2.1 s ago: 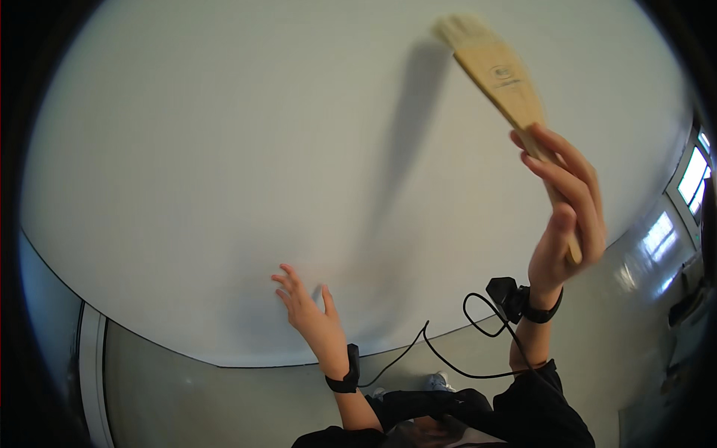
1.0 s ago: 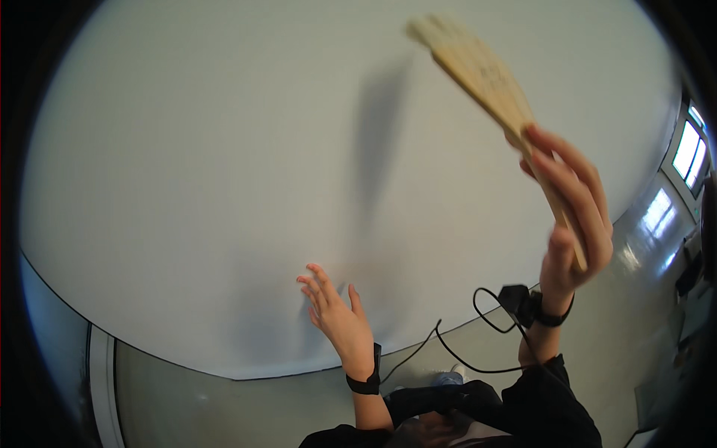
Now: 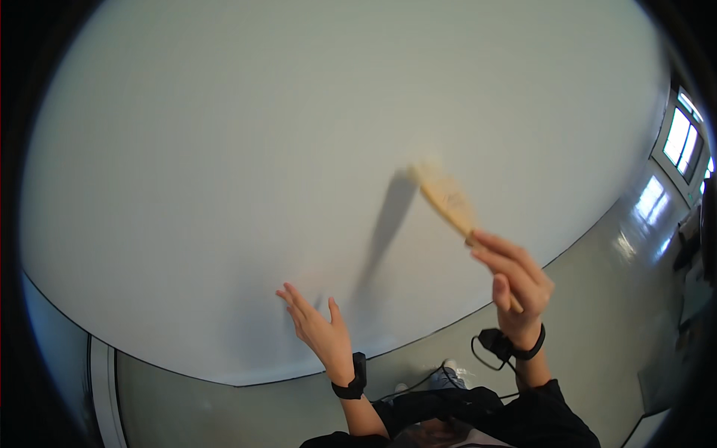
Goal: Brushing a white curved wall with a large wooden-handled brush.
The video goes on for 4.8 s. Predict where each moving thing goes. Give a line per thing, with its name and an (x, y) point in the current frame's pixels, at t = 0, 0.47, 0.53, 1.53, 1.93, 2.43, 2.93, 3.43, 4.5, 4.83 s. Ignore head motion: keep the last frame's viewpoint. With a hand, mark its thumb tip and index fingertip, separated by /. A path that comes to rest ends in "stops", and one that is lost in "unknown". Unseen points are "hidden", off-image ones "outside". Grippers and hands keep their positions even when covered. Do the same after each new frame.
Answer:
wide wooden-handled brush: (462, 222) (478, 244) (477, 255) (512, 246) (491, 272) (514, 247) (473, 231) (473, 158) (423, 178) (420, 270)
left hand: (328, 295)/(286, 279) (339, 290)/(296, 278) (341, 287)/(299, 276) (358, 274)/(304, 283) (352, 283)/(311, 282) (321, 309)/(277, 309) (292, 292)/(252, 280) (300, 283)/(258, 272) (311, 293)/(265, 281) (311, 291)/(261, 278)
right hand: (481, 269)/(473, 251) (493, 268)/(484, 260) (492, 273)/(486, 267) (520, 261)/(525, 265) (503, 274)/(506, 278) (530, 260)/(527, 266) (509, 243)/(495, 256) (517, 195)/(495, 199) (416, 238)/(437, 214) (432, 273)/(439, 279)

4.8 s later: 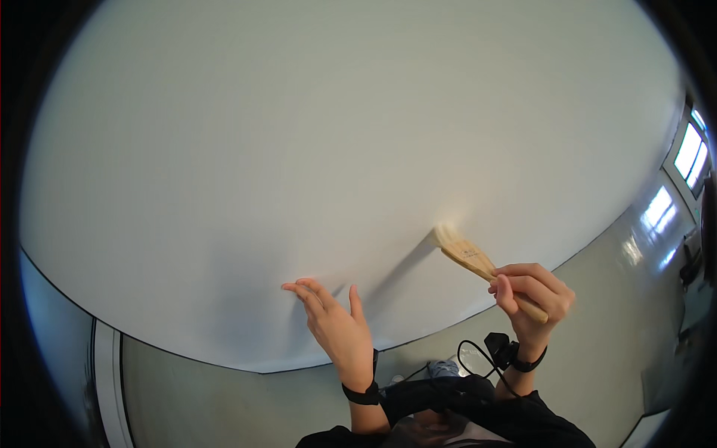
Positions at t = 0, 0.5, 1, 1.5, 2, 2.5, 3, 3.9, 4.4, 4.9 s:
wide wooden-handled brush: (485, 270) (474, 264) (477, 250) (456, 108) (466, 194) (444, 284) (448, 274) (597, 57) (575, 65) (562, 102)
left hand: (351, 286)/(297, 271) (359, 288)/(303, 272) (361, 290)/(308, 273) (355, 286)/(311, 268) (353, 276)/(310, 255) (351, 285)/(304, 268) (343, 313)/(330, 301) unknown
right hand: (498, 273)/(503, 279) (482, 269)/(483, 272) (514, 260)/(498, 263) (489, 210)/(477, 143) (498, 248)/(480, 228) (451, 308)/(451, 294) (474, 296)/(465, 288) (694, 241)/(646, 124) (638, 207)/(587, 136) (649, 231)/(592, 173)

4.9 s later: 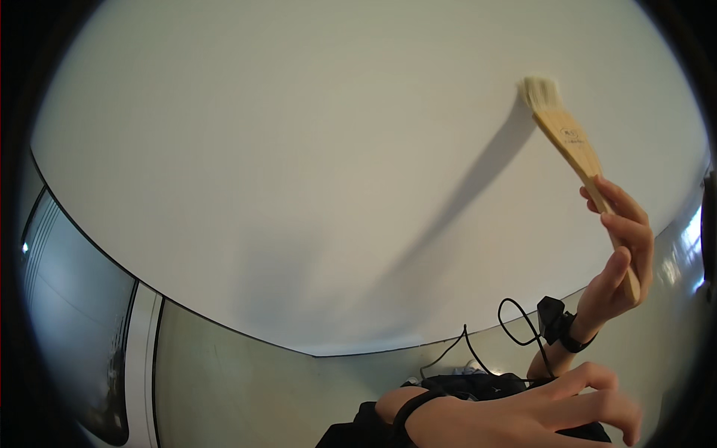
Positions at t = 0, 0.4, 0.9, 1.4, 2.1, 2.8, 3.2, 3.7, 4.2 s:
wide wooden-handled brush: (587, 168) (514, 265) (608, 184) (526, 220) (517, 70) (474, 347) (564, 194) (477, 338) (563, 230)
right hand: (626, 253)/(604, 214) (522, 291)/(524, 289) (649, 353)/(628, 257) (534, 256)/(537, 250) (581, 231)/(570, 151) (477, 363)/(487, 353) (542, 293)/(567, 253) (480, 357)/(485, 348) (573, 311)/(571, 286)

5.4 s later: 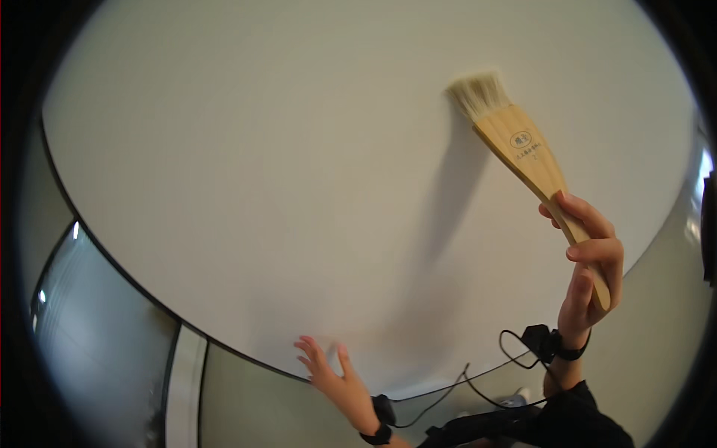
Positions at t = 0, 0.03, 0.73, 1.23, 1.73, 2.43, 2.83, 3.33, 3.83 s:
wide wooden-handled brush: (546, 181) (561, 179) (490, 281) (273, 132) (411, 299) (224, 207) (384, 302) (300, 340) (206, 281)
left hand: (342, 344)/(303, 334) (349, 342)/(308, 333) (313, 334)/(270, 319) (287, 349)/(243, 328) (285, 341)/(240, 320) (282, 339)/(235, 317) (288, 345)/(264, 322) (333, 354)/(315, 330) (208, 307)/(218, 294)
right hand: (587, 281)/(568, 246) (602, 275)/(582, 244) (515, 281)/(513, 304) (295, 430)/(366, 222) (418, 289)/(427, 305) (216, 301)/(265, 257) (391, 312)/(385, 305) (318, 434)/(306, 412) (440, 395)/(454, 351)

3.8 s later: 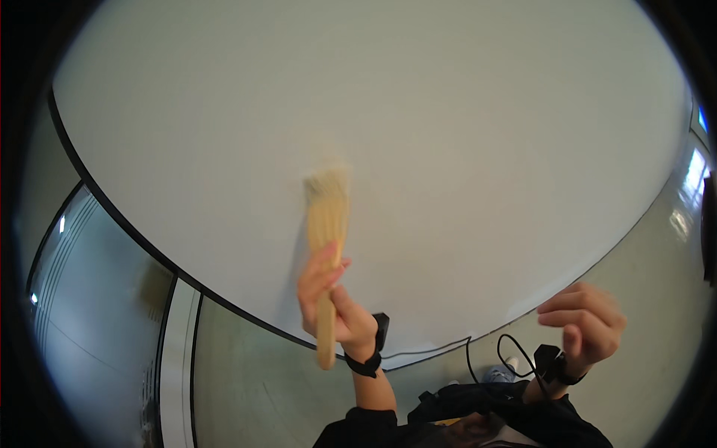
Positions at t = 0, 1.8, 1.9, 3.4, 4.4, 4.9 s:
wide wooden-handled brush: (325, 255) (378, 290) (378, 301) (401, 326) (514, 253) (555, 292)
left hand: (332, 282)/(333, 268) (400, 321)/(390, 309) (400, 324)/(389, 314) (419, 344)/(418, 338) (532, 273)/(528, 264) (558, 298)/(558, 279)
right hand: (561, 327)/(544, 312) (578, 266)/(561, 280) (577, 267)/(560, 282) (560, 268)/(548, 289) (512, 348)/(529, 290) (549, 302)/(565, 295)

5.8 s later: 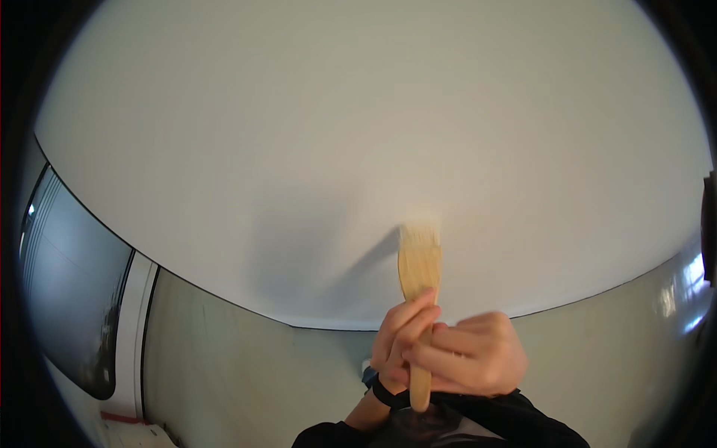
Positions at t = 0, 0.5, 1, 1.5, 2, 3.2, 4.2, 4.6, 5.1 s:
wide wooden-handled brush: (420, 302) (307, 252) (259, 249) (319, 216) (292, 216) (286, 213) (330, 191) (354, 233) (333, 168)
left hand: (434, 320)/(426, 302) (299, 279)/(327, 248) (260, 263)/(274, 236) (261, 246)/(250, 221) (261, 229)/(236, 196) (247, 223)/(215, 195) stops
right hand: (401, 362)/(420, 349) (287, 296)/(303, 290) (242, 272)/(254, 272) (298, 309)/(325, 285) (289, 223)/(305, 229) (284, 230)/(291, 225) (320, 227)/(337, 211) (354, 228)/(364, 231) (300, 246)/(344, 206)

